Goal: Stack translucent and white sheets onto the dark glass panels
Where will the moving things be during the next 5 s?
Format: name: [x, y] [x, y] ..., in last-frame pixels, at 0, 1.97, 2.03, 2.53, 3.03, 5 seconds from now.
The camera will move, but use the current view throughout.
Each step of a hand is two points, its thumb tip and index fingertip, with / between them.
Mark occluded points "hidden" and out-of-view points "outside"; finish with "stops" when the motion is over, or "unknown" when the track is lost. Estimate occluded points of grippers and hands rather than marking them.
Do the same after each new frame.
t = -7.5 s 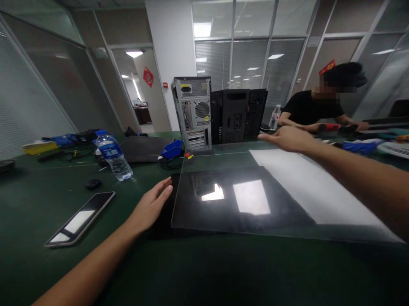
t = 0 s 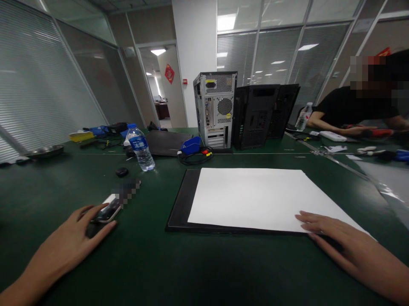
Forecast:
opaque white sheet: [259, 198] [236, 197] [238, 197] [242, 199] stops
glossy translucent film: [391, 187] [391, 187] [391, 187] [391, 187] [391, 187] [280, 186]
left hand: [107, 225]/[101, 209] [113, 210]/[109, 198] [113, 210]/[109, 198] [117, 213]/[110, 202] [117, 209]/[110, 193] [192, 192]/[193, 179]
right hand: [318, 244]/[302, 222] [295, 244]/[282, 208] [295, 244]/[282, 209] [297, 244]/[284, 211] [298, 246]/[284, 211] [313, 228]/[296, 204]

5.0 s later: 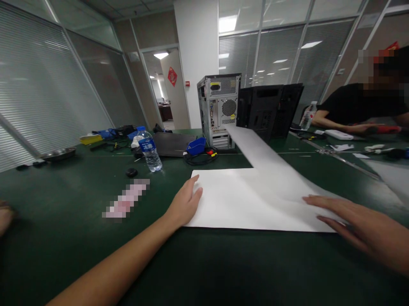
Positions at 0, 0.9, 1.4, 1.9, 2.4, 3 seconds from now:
glossy translucent film: [288, 183] [252, 195] [252, 195] [250, 198] stops
left hand: [202, 190]/[201, 178] [195, 189]/[193, 178] [191, 199]/[199, 193] [187, 200]/[197, 196] [192, 197]/[195, 193] [192, 195]/[193, 190]
right hand: [320, 225]/[303, 202] [320, 216]/[307, 205] [324, 215]/[308, 206] [318, 210]/[306, 201] [312, 214]/[298, 196] [309, 218]/[294, 195]

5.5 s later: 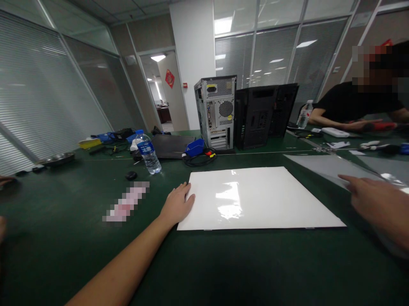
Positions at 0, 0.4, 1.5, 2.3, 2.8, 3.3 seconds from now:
matte translucent film: hidden [259, 193] [245, 197] [245, 197] [245, 197] hidden
glossy translucent film: [391, 170] [391, 170] hidden hidden [250, 190] [248, 198]
left hand: [194, 195]/[191, 184] [190, 193]/[191, 185] [193, 195]/[192, 184] [192, 195]/[191, 185] [190, 205]/[192, 185] [188, 191]/[192, 185]

